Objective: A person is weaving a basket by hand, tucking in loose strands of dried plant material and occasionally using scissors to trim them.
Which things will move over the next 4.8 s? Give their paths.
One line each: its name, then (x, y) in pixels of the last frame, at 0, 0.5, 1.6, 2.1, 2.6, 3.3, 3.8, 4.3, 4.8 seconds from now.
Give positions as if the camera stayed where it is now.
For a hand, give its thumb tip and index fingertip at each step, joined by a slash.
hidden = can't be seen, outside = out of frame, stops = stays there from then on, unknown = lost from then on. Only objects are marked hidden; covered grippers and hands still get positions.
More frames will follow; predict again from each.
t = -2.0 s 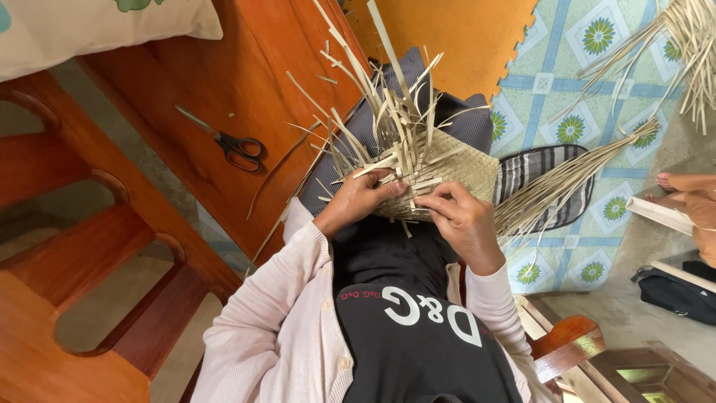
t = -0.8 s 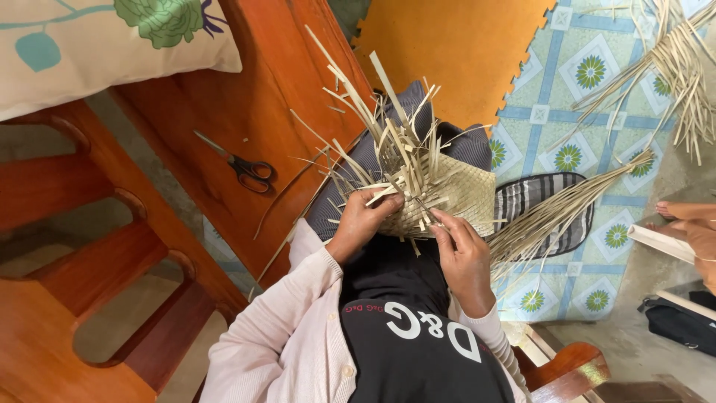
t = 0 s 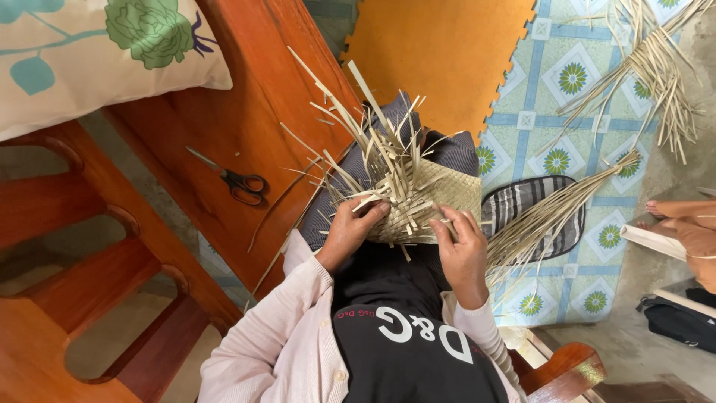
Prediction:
thin metal weaving pick: (437, 209) hidden (400, 202) (423, 216) (421, 240) (421, 242) (418, 242) (416, 239) hidden
left hand: (395, 204)/(391, 203) (391, 211)/(394, 202) (393, 208)/(395, 198) (405, 207)/(403, 200) (397, 216)/(403, 203) (398, 208)/(397, 205) (404, 223)/(400, 207) (401, 223)/(396, 211) (395, 220)/(398, 212)
right hand: (432, 219)/(437, 210) (397, 226)/(391, 224) (399, 210)/(395, 195) (435, 239)/(429, 216) (433, 262)/(426, 243) (431, 264)/(422, 247) (421, 258)/(417, 246) stops

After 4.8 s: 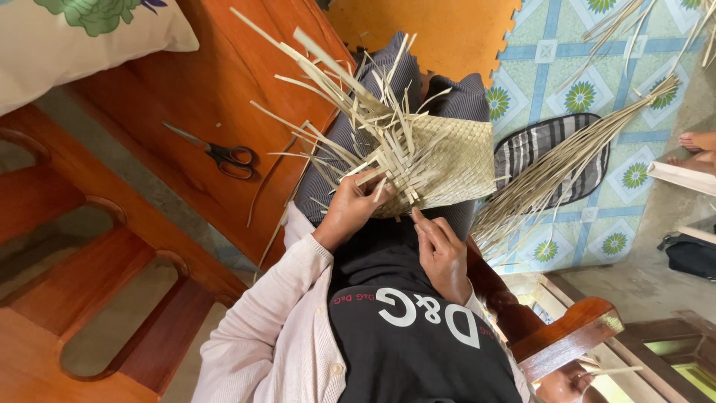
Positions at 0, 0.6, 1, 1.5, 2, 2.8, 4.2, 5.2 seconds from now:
left hand: (389, 187)/(392, 177) (395, 187)/(398, 185) (389, 189)/(397, 180) (397, 190)/(399, 186) (394, 176)/(389, 194) (390, 193)/(391, 200) (394, 210)/(383, 219) (423, 219)/(418, 216)
right hand: (420, 226)/(410, 211) (418, 221)/(412, 208) (419, 225)/(410, 212) (415, 220)/(416, 216) (411, 221)/(411, 217) (411, 215)/(423, 210) (425, 220)/(422, 208) (419, 210)/(416, 217)

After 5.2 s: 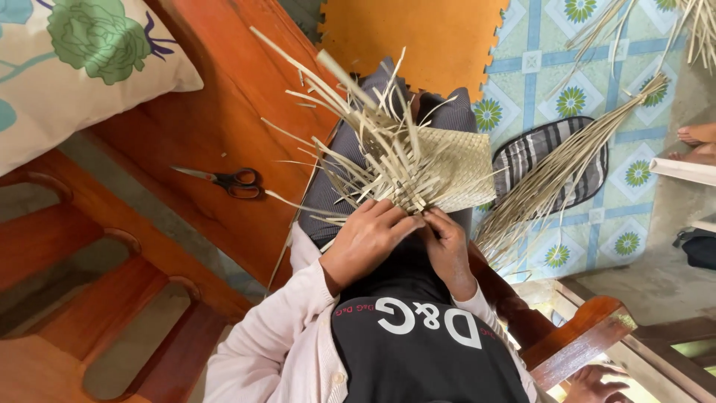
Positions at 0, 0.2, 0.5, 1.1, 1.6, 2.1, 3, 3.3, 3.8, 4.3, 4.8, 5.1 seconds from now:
partly woven straw basket: (426, 170) (427, 171) (426, 173) (418, 176) (418, 177) (419, 175) (419, 175) (422, 177) (425, 179) (416, 166) stops
left hand: (418, 225)/(414, 223) (414, 223)/(409, 223) (392, 205)/(388, 205) (382, 201)/(384, 194) (384, 201)/(381, 194) (391, 198)/(388, 188) (392, 200)/(383, 213) (394, 206)/(386, 214) (392, 210)/(383, 218) (374, 205)/(366, 197) (398, 192)/(388, 191) (400, 187)/(393, 189)
right hand: (418, 219)/(415, 226) (415, 221)/(412, 223) (407, 226)/(420, 222) (409, 225)/(422, 220) (408, 227)/(418, 221) (408, 227)/(420, 223) (406, 226)/(416, 219) (407, 230)/(416, 226) (413, 237)/(418, 229) (406, 212)/(411, 209) (396, 212)/(404, 213) (401, 212)/(405, 207)

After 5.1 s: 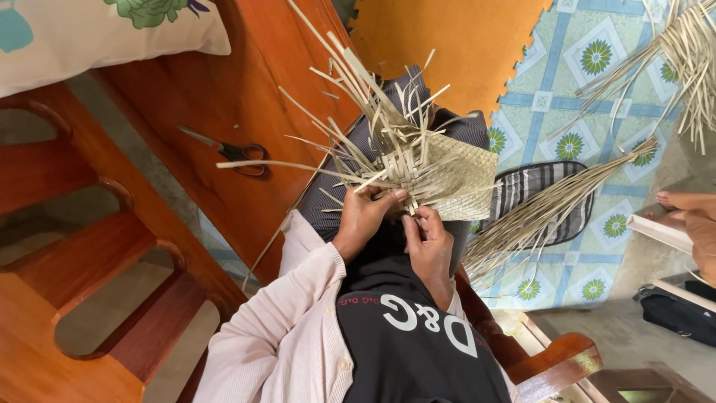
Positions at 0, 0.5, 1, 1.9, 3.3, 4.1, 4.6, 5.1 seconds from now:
partly woven straw basket: (428, 175) (425, 170) (425, 169) (415, 173) (407, 175) stops
thin metal weaving pick: hidden (405, 216) (407, 221) (423, 206) hidden (418, 179) stops
left hand: (414, 194)/(405, 194) (403, 184)/(398, 186) (406, 189)/(398, 191) (390, 209)/(397, 179) (389, 202)/(391, 200) (390, 200)/(386, 199) (381, 173)/(383, 185) (397, 200)/(392, 196)
right hand: (408, 218)/(413, 214) (412, 232)/(409, 212) (411, 233)/(411, 215) (407, 209)/(411, 203) (401, 191)/(402, 186) (405, 187)/(403, 186) stops

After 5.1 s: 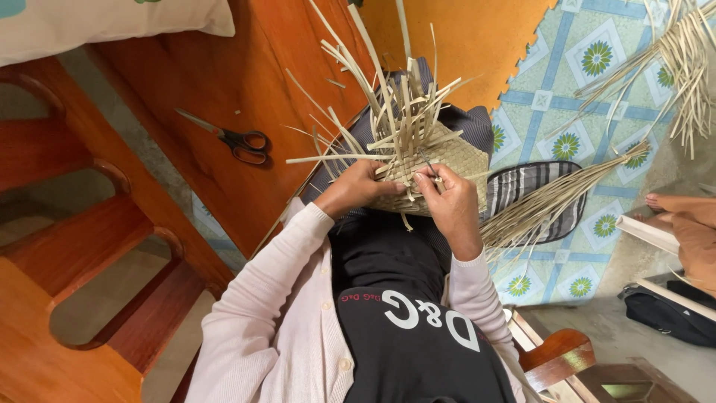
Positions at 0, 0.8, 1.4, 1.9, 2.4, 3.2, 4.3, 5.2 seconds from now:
left hand: (410, 191)/(404, 187) (393, 194)/(401, 186) (407, 188)/(402, 183) (403, 186)/(396, 188) (401, 188)/(392, 190) (406, 188)/(401, 190) (416, 183)/(406, 188) (389, 186)/(394, 185)
right hand: (418, 175)/(417, 175) (419, 176)/(419, 175) (418, 176)/(416, 174) (415, 179)/(415, 178) (414, 180)/(414, 180) (420, 189)/(423, 182) (423, 170)/(422, 174) (423, 191)/(419, 184)

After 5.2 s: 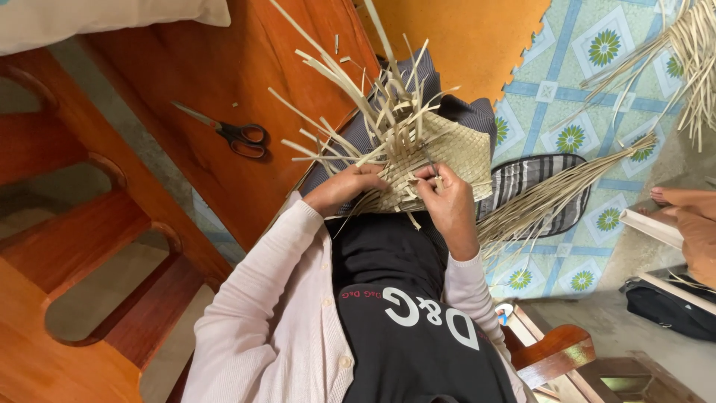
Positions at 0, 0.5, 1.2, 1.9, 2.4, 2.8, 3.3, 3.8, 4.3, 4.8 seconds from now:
partly woven straw basket: (423, 160) (421, 157) (423, 158) (402, 161) stops
left hand: (386, 181)/(392, 180) (375, 199)/(379, 177) (366, 200)/(364, 166) (345, 192)/(345, 163) (349, 194)/(347, 164) (342, 192)/(341, 165) (338, 192)/(337, 166) (337, 192)/(335, 165) (336, 192)/(333, 168) (348, 188)/(339, 175)
right hand: (421, 187)/(417, 180) (421, 179)/(416, 173) (409, 193)/(402, 190) (411, 137)/(412, 122) (418, 170)/(401, 170) (383, 179)/(388, 168) (377, 177)/(382, 167) (383, 175)/(382, 167) (383, 175)/(382, 168) (392, 180)/(390, 170)

